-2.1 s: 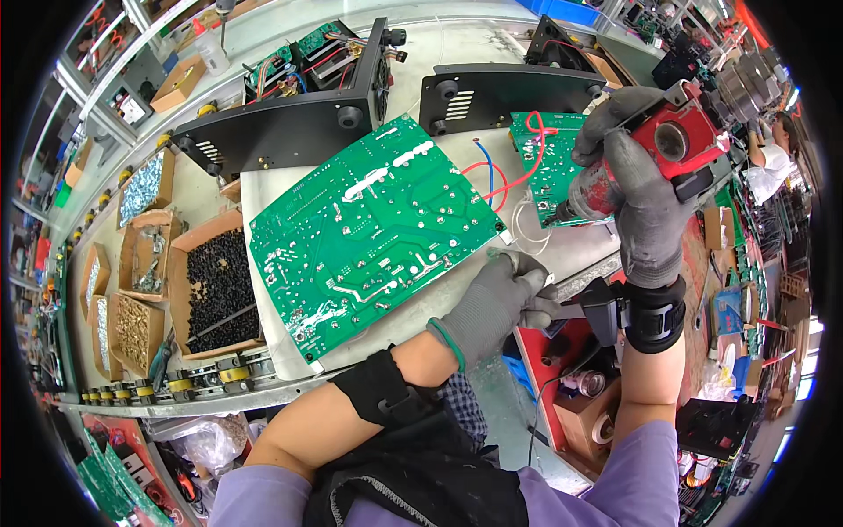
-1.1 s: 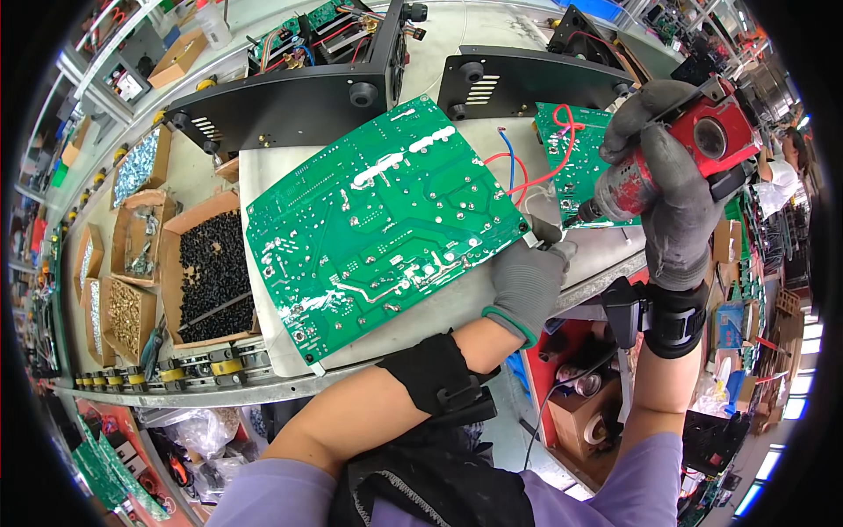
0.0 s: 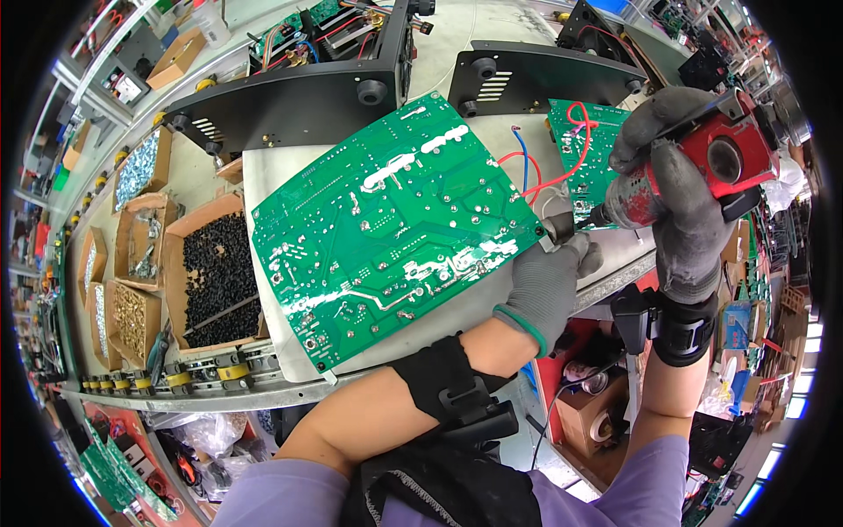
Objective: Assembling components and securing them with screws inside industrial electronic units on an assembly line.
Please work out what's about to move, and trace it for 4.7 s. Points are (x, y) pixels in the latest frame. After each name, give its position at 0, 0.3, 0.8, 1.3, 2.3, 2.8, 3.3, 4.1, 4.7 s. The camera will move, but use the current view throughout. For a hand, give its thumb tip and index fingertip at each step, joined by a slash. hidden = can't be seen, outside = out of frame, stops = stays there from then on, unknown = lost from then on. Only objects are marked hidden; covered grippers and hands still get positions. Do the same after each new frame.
red pneumatic screwdriver: (688, 169) (691, 167) (695, 166) (699, 167) (577, 304) (107, 363) (189, 347) (625, 319) (578, 398)
small metal bracket: hidden hidden hidden hidden hidden hidden hidden (117, 268) (363, 364)
small black screw: hidden hidden hidden hidden hidden (208, 296) (168, 301) (506, 310) (422, 357)
left hand: (579, 240)/(585, 232) (580, 243)/(584, 238) (577, 244)/(576, 229) (576, 253)/(571, 238) (234, 294)/(226, 279) (180, 282)/(215, 302) (183, 240)/(213, 236) (168, 287)/(169, 274) (371, 386)/(374, 375)
right hand: (663, 150)/(654, 89) (666, 148)/(660, 91) (660, 147)/(661, 98) (652, 167)/(651, 109) (699, 388)/(670, 121) (69, 432)/(49, 272) (134, 509)/(129, 240) (593, 304)/(629, 247) (528, 409)/(579, 338)

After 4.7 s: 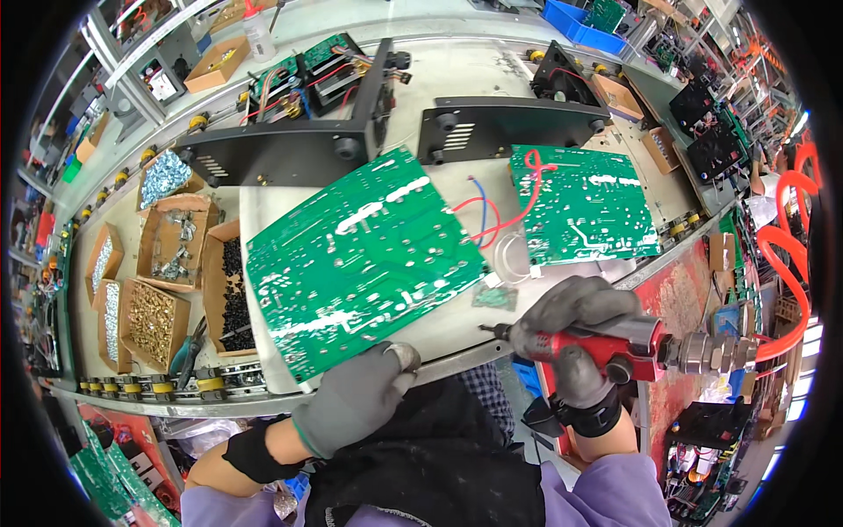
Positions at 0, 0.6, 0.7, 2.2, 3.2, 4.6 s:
red pneumatic screwdriver: (595, 345) (711, 279) (709, 278) (695, 256) (699, 252) (667, 302)
green circuit board: (582, 206) (582, 206) (582, 206) (582, 206) (582, 206) (493, 232)
small metal bracket: (404, 358) (569, 314) (569, 317) (578, 296) (584, 294) (576, 305)
small black screw: (483, 327) (609, 275) (608, 276) (605, 272) (607, 270) hidden
left hand: (411, 378)/(414, 368) (583, 322)/(588, 321) (584, 321)/(587, 319) (590, 298)/(595, 300) (598, 294)/(601, 300) (394, 308)/(390, 290)
right hand: (563, 355)/(591, 305) (748, 279)/(745, 215) (743, 279)/(741, 215) (687, 246)/(689, 189) (690, 242)/(691, 189) (633, 282)/(647, 251)

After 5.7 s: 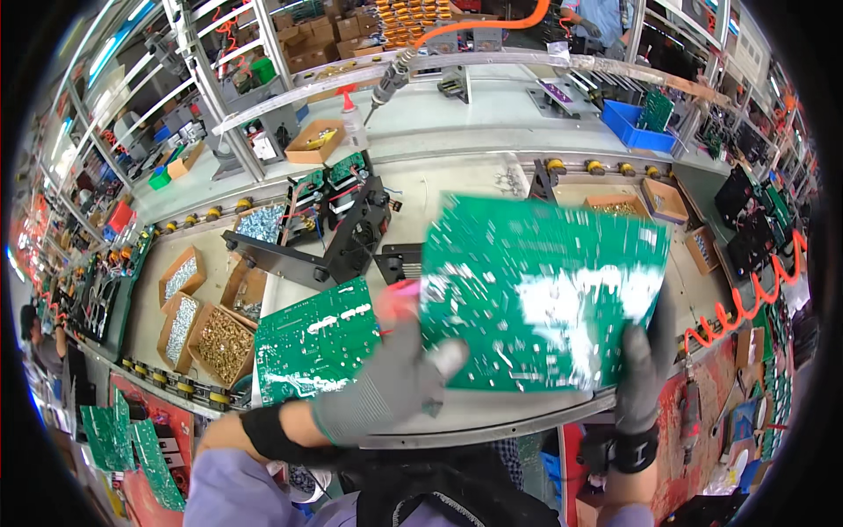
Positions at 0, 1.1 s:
green circuit board: (540, 296) (482, 204)
left hand: (452, 350)/(431, 304) (387, 186)/(390, 188)
right hand: (638, 329)/(650, 274) (528, 189)/(527, 157)

